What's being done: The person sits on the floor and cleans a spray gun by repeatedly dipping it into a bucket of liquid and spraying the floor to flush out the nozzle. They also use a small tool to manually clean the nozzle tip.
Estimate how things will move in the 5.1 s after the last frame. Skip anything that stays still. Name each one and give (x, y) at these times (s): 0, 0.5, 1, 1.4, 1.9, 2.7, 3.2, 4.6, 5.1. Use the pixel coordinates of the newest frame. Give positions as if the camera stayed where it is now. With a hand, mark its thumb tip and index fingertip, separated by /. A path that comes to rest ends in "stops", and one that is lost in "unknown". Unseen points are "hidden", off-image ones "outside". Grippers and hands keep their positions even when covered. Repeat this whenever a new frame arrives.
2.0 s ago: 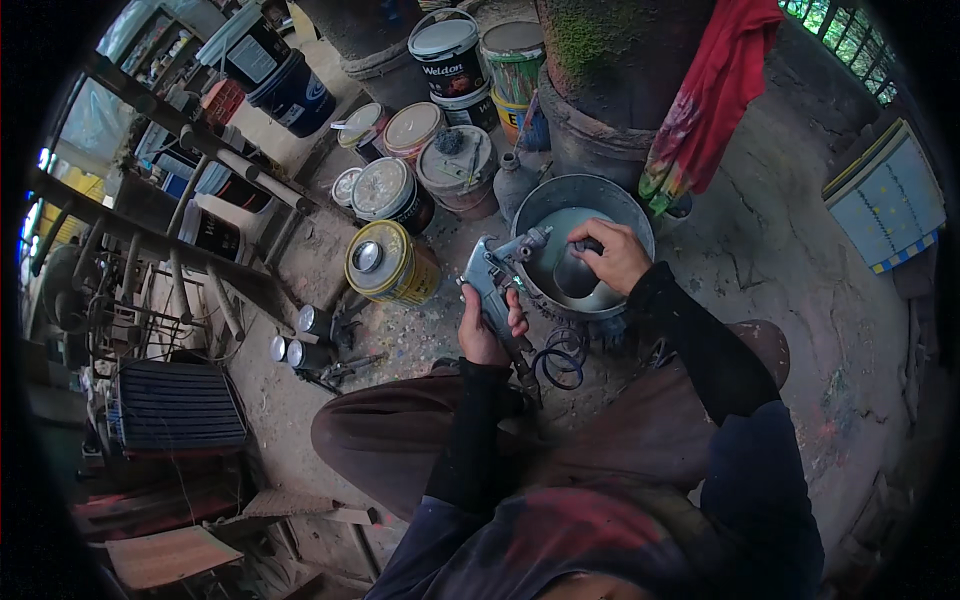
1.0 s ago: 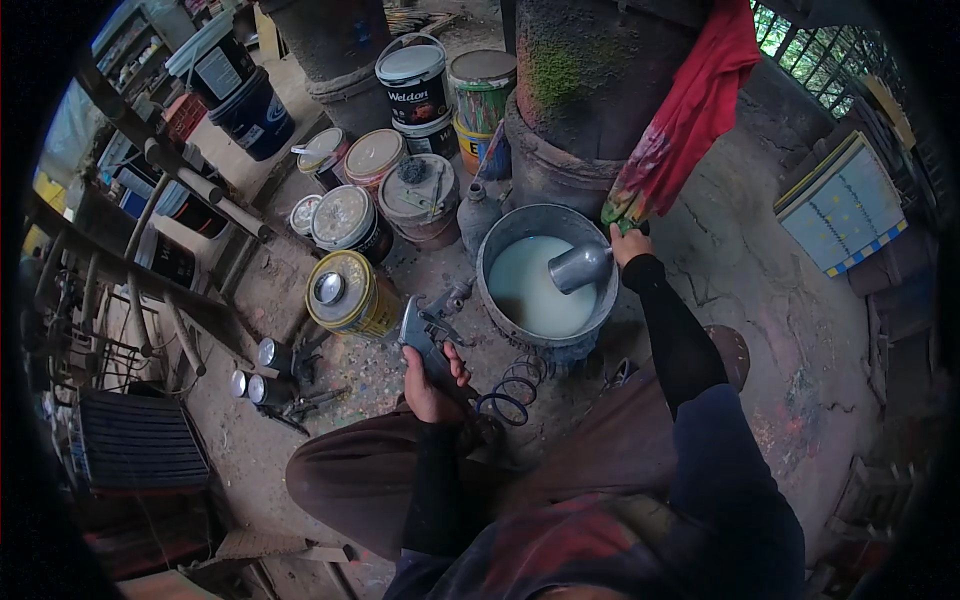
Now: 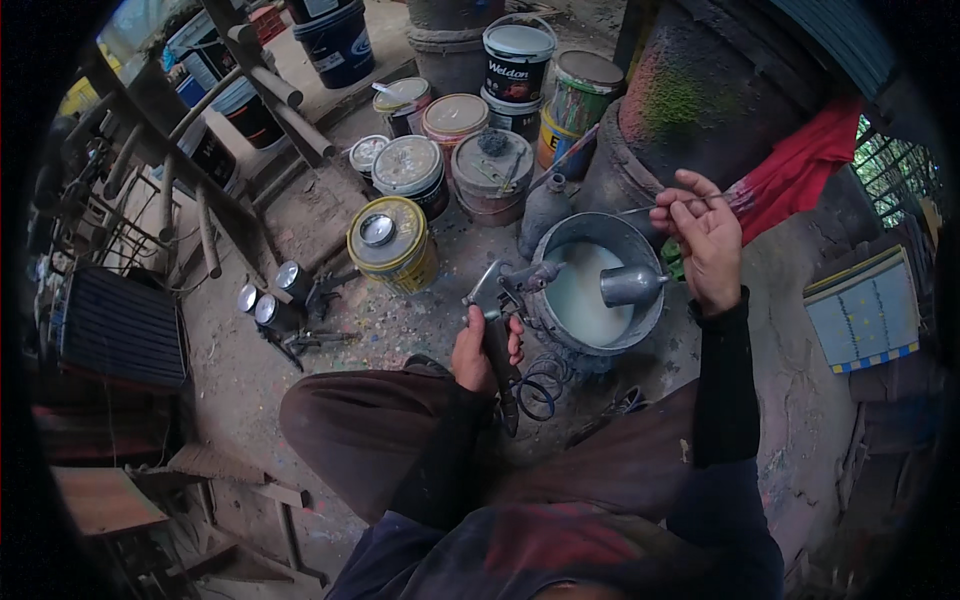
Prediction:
metal spray gun: (494, 295) (489, 295) (494, 295) (494, 293) (486, 293) (442, 291) (424, 295) (457, 290) (452, 289)
thin metal cleaning needle: (672, 204) (594, 264) (587, 280) (585, 282) (588, 280) (564, 256) (545, 244) (559, 272) (566, 264)
left hand: (465, 306)/(515, 327) (461, 303)/(510, 323) (470, 304)/(513, 320) (472, 301)/(512, 328) (467, 306)/(504, 329) (424, 310)/(471, 317) (408, 313)/(452, 318) (433, 305)/(481, 320) (427, 306)/(477, 323)
right hand: (683, 198)/(678, 188) (582, 278)/(586, 267) (575, 285)/(575, 278) (577, 281)/(578, 274) (569, 283)/(577, 278) (574, 251)/(582, 244) (537, 245)/(547, 242) (544, 272)/(542, 274) (559, 269)/(562, 265)

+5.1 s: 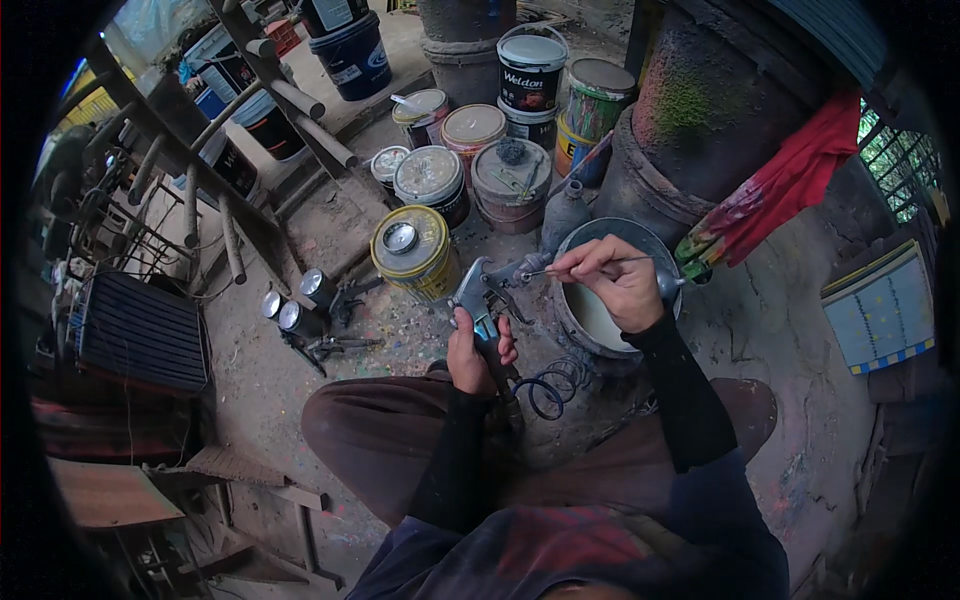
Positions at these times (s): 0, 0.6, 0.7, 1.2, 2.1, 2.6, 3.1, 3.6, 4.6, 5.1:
metal spray gun: (475, 292) (457, 291) (455, 292) (459, 299) (490, 298) (501, 298) (501, 304) (489, 306) stops
thin metal cleaning needle: (585, 265) (562, 256) (563, 254) (600, 256) (607, 266) (594, 283) (574, 298) (587, 302) (580, 328) (583, 320)
left hand: (451, 309)/(500, 325) (435, 309)/(483, 318) (435, 309)/(479, 311) (432, 314)/(485, 324) (464, 309)/(511, 328) (479, 309)/(520, 332) (479, 316)/(519, 335) (463, 316)/(510, 331) (454, 323)/(509, 332) (455, 323)/(508, 331)
right hand: (578, 271)/(581, 267) (560, 258)/(561, 254) (564, 256)/(566, 253) (590, 260)/(591, 258) (599, 274)/(596, 273) (579, 290)/(576, 281) (572, 301)/(567, 294) (567, 302)/(570, 298) (551, 312)/(561, 311) (552, 305)/(563, 304)

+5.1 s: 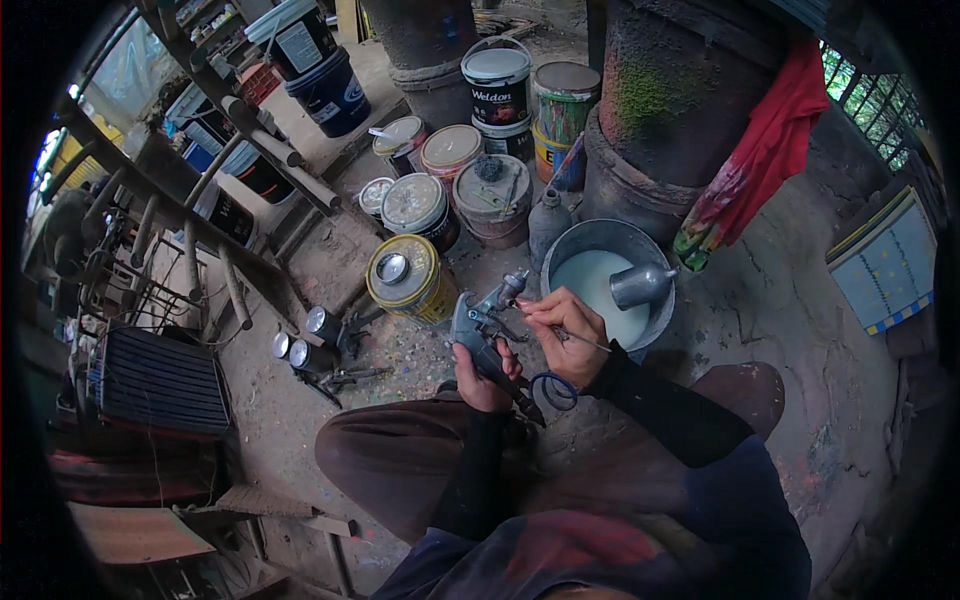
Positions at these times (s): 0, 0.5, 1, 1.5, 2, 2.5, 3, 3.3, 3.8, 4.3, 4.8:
metal spray gun: (473, 325) (484, 322) (477, 320) (485, 320) (480, 319) (435, 319) (436, 328) (447, 321) (473, 325) (546, 311) (556, 308)
thin metal cleaning needle: (564, 330) (570, 330) (571, 320) (570, 287) (573, 270) (530, 263) (582, 312) (588, 305) (583, 299) (605, 270) (601, 271)
left hand: (446, 347)/(498, 347) (474, 350)/(502, 342) (465, 347)/(502, 344) (481, 347)/(501, 341) (476, 344)/(494, 340) (426, 340)/(458, 335) (415, 345)/(470, 345) (425, 342)/(476, 345) (447, 335)/(499, 346) (519, 316)/(558, 332) (533, 313)/(567, 322)
right hand: (533, 320)/(541, 317) (544, 313)/(552, 312) (542, 311)/(552, 307) (549, 291)/(556, 284) (547, 278)/(555, 276) (519, 266)/(529, 263) (586, 317)/(590, 316) (587, 321)/(594, 320) (578, 309)/(586, 316) (597, 238)/(597, 266) (591, 243)/(593, 269)

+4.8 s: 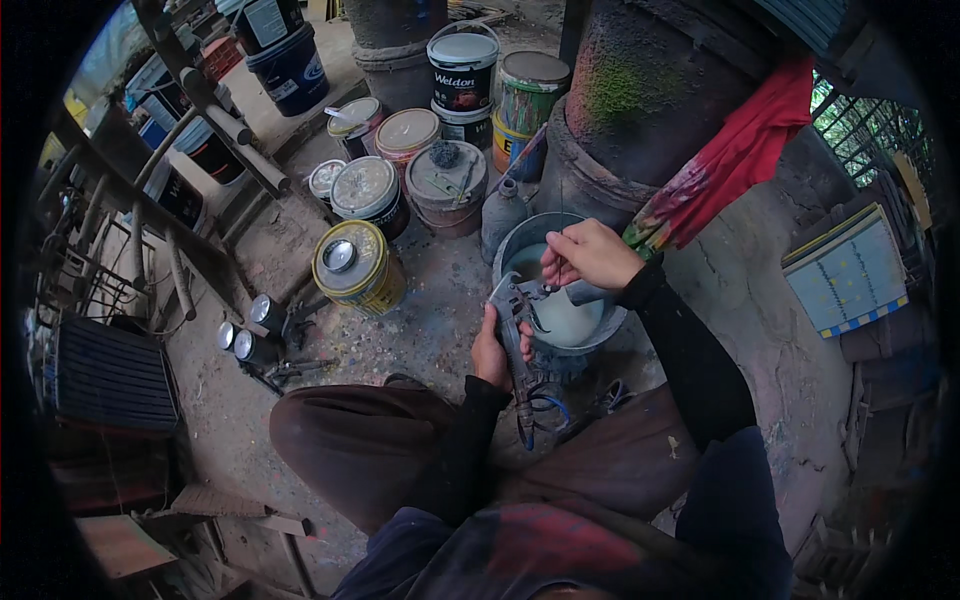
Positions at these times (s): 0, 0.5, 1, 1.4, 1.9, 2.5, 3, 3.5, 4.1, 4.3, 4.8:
metal spray gun: (509, 301) (506, 301) (487, 298) (481, 305) (497, 305) (492, 304) (492, 303) (490, 303) (524, 269) (523, 273) (522, 281)
thin metal cleaning needle: (558, 265) (554, 264) (553, 295) (552, 287) (548, 267) (537, 263) (579, 286) (574, 300) hidden hidden hidden
left hand: (485, 307)/(519, 316) (480, 305)/(518, 319) (452, 310)/(489, 315) (461, 311)/(501, 326) (475, 311)/(509, 320) (468, 311)/(507, 319) (466, 315)/(512, 335) (468, 316)/(511, 335) (535, 269)/(523, 286) (534, 283)/(524, 286) (520, 314)/(515, 297)
right hand: (549, 236)/(550, 264) (548, 236)/(548, 263) (539, 311)/(544, 317) (552, 246)/(552, 271) (533, 241)/(532, 264) (540, 253)/(538, 261) (561, 295)/(555, 285) (562, 301)/(559, 293) (563, 320)/(564, 321) stops

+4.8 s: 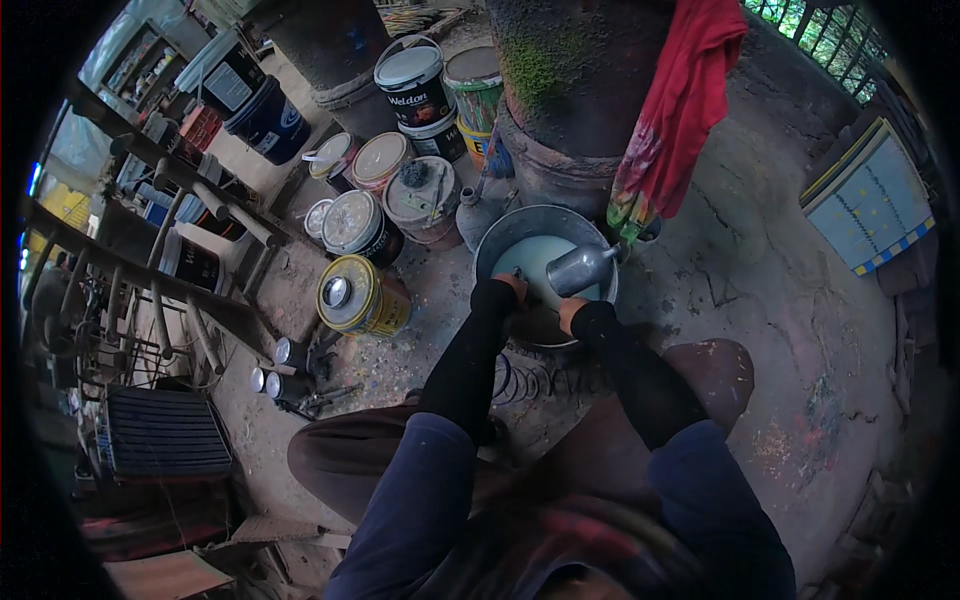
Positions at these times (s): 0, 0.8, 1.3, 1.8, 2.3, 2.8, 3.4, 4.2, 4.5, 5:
metal spray gun: (519, 279) (519, 278) (518, 281) (507, 288) (483, 300) (478, 306) (470, 306) stops
thin metal cleaning needle: hidden hidden (546, 302) (577, 264) (547, 277) (547, 292) (542, 290) (531, 308) (533, 303) (539, 294)
left hand: (522, 312)/(516, 296) (520, 308)/(515, 294) (516, 303)/(510, 292) (505, 290)/(510, 305) (471, 312)/(486, 318) (467, 321)/(483, 327) stops
right hand: (563, 320)/(567, 319) (564, 317)/(568, 317) (551, 308)/(549, 307) (575, 268)/(570, 267) (539, 288)/(537, 282) (532, 299)/(529, 293) (526, 300)/(524, 296) stops

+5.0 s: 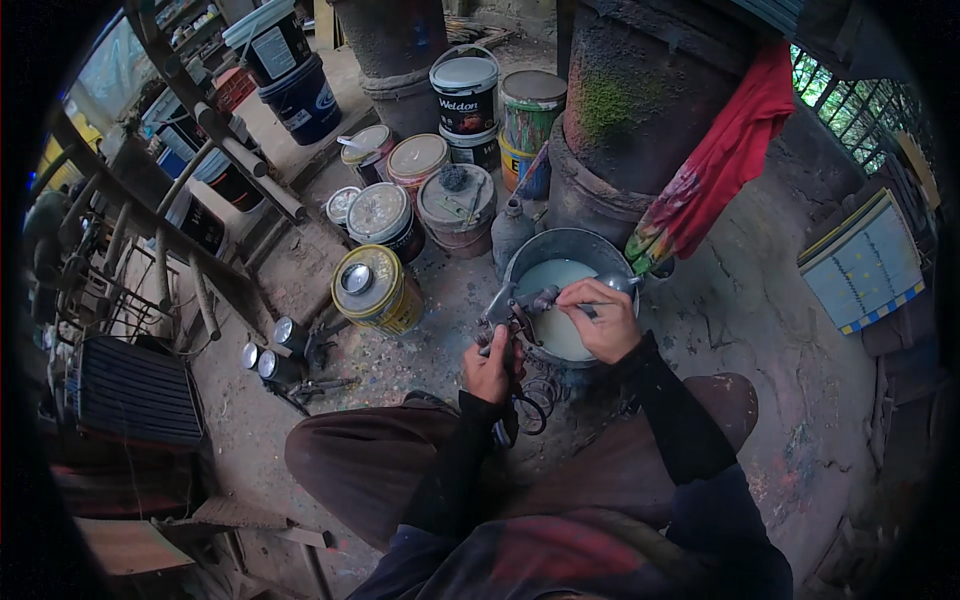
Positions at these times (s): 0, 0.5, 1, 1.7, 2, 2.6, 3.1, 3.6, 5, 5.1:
thin metal cleaning needle: (582, 304) (581, 303) (578, 300) (573, 310) (580, 299) (576, 310) (579, 312) (580, 306) (568, 318) (578, 311)

